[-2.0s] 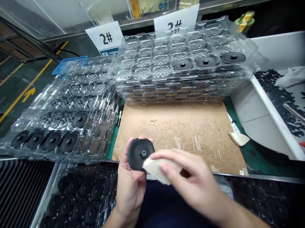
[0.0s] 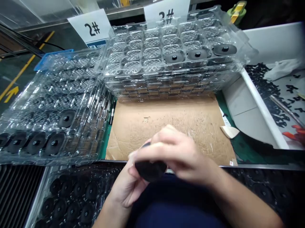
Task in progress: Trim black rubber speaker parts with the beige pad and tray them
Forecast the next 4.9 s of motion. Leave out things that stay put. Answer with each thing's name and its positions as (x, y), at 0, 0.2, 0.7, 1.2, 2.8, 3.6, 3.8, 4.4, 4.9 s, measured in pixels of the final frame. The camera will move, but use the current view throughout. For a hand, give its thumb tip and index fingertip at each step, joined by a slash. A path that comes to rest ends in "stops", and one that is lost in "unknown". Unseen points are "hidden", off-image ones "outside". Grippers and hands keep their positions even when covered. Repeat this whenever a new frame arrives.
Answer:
black rubber speaker part: (151, 163) (145, 160) (152, 167) (141, 168) (142, 176) (104, 158) (95, 158) (86, 153) (96, 153)
beige wedge-shaped pad: hidden (172, 138) (137, 156) (170, 143) (124, 167) (150, 137) (94, 167) (144, 141) (145, 142)
left hand: (141, 156)/(152, 140) (129, 164)/(147, 142) (143, 163)/(154, 158) (127, 174)/(143, 147) (138, 177)/(147, 150) (102, 167)/(116, 144) (100, 166)/(108, 144) (83, 159)/(100, 139) (124, 164)/(84, 143)
right hand: (159, 156)/(138, 160) (174, 139)/(168, 130) (164, 165)/(144, 161) (175, 144)/(166, 138) (150, 162)/(131, 157) (151, 138)/(147, 132) (109, 165)/(93, 154) (146, 142)/(142, 134) (137, 147)/(129, 138)

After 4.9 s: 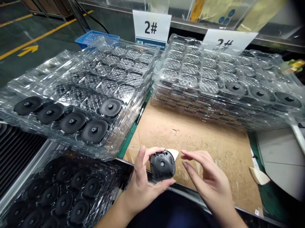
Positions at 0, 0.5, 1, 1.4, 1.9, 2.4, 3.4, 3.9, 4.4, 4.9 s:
black rubber speaker part: (163, 165) (168, 184) (185, 190) (191, 212) (68, 78) hidden hidden (92, 100) stops
black rubber speaker part: hidden hidden hidden hidden hidden hidden outside (273, 220) (190, 178) (157, 155)
left hand: (165, 180)/(143, 146) (179, 207)/(162, 148) (203, 218)/(179, 147) (216, 212)/(190, 198) (68, 79)/(71, 82) (138, 111)/(134, 97) (171, 131)/(172, 129) (213, 182)/(204, 159) (186, 179)/(184, 160) (148, 160)/(149, 143)
right hand: (185, 165)/(181, 154) (182, 193)/(171, 178) (210, 205)/(210, 198) (231, 191)/(223, 186) (217, 167)/(208, 160) (212, 164)/(204, 158) unknown

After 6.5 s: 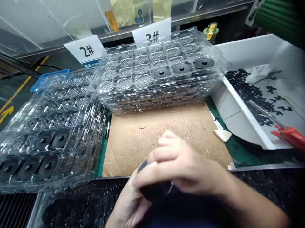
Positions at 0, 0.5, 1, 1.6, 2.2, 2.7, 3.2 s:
black rubber speaker part: (154, 182) (147, 179) (141, 170) (136, 162) (135, 166) (141, 172) (149, 193)
beige wedge-shaped pad: hidden (174, 149) (134, 171) (154, 148) (127, 177) (154, 170) (142, 178)
left hand: (152, 172)/(156, 156) (140, 174)/(150, 158) unknown
right hand: (152, 181)/(137, 183) (173, 149)/(164, 143) (155, 175)/(134, 175) (154, 151)/(147, 148) (129, 178)/(118, 175) (157, 171)/(146, 165) (145, 192)/(132, 189)

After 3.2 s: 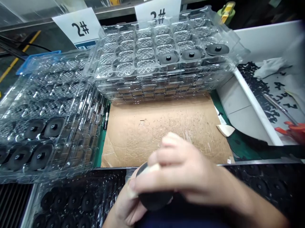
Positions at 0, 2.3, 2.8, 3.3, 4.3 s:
black rubber speaker part: (154, 187) (137, 174) (149, 178) hidden hidden
beige wedge-shaped pad: (149, 172) (161, 149) (157, 147) (150, 143) (121, 177)
left hand: (153, 170)/(161, 162) (122, 178)/(139, 152) (140, 173)/(152, 153) unknown
right hand: (154, 188)/(138, 184) (168, 146)/(161, 139) (151, 171)/(134, 166) (160, 148)/(146, 146) (141, 182)/(122, 170)

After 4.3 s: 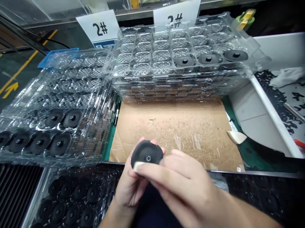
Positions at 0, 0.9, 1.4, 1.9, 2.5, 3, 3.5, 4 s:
black rubber speaker part: hidden (153, 163) (157, 171) (151, 176) (143, 166) (156, 158) (163, 157) (139, 126)
beige wedge-shaped pad: (140, 168) (183, 158) (192, 156) (127, 188) (161, 150) (162, 144) stops
right hand: (159, 175)/(141, 161) (186, 162)/(180, 151) (197, 160)/(189, 148) (158, 194)/(131, 187) (162, 151)/(156, 146) (173, 157)/(167, 143) (175, 160)/(168, 153) (168, 114)/(168, 121)

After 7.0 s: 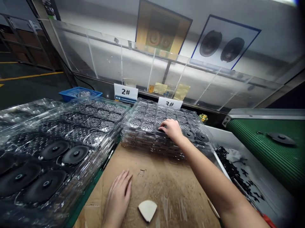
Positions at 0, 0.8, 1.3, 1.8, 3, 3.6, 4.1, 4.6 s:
black rubber speaker part: (281, 139) (272, 133) (261, 128) outside (135, 219) (140, 224) outside hidden
beige wedge-shaped pad: (148, 210) (148, 210) (148, 210) (148, 210) (158, 200) outside (170, 207) (165, 196)
left hand: (131, 184)/(132, 175) (131, 185)/(131, 176) (132, 185)/(133, 178) outside (131, 220)/(136, 199) (149, 226)/(145, 198) outside/(153, 200) unknown
right hand: (160, 127)/(162, 124) (259, 131)/(263, 129) (245, 126)/(239, 125) outside/(162, 222) (158, 203)/(152, 194) outside/(145, 216) (182, 227)/(168, 214) (177, 207)/(165, 203)

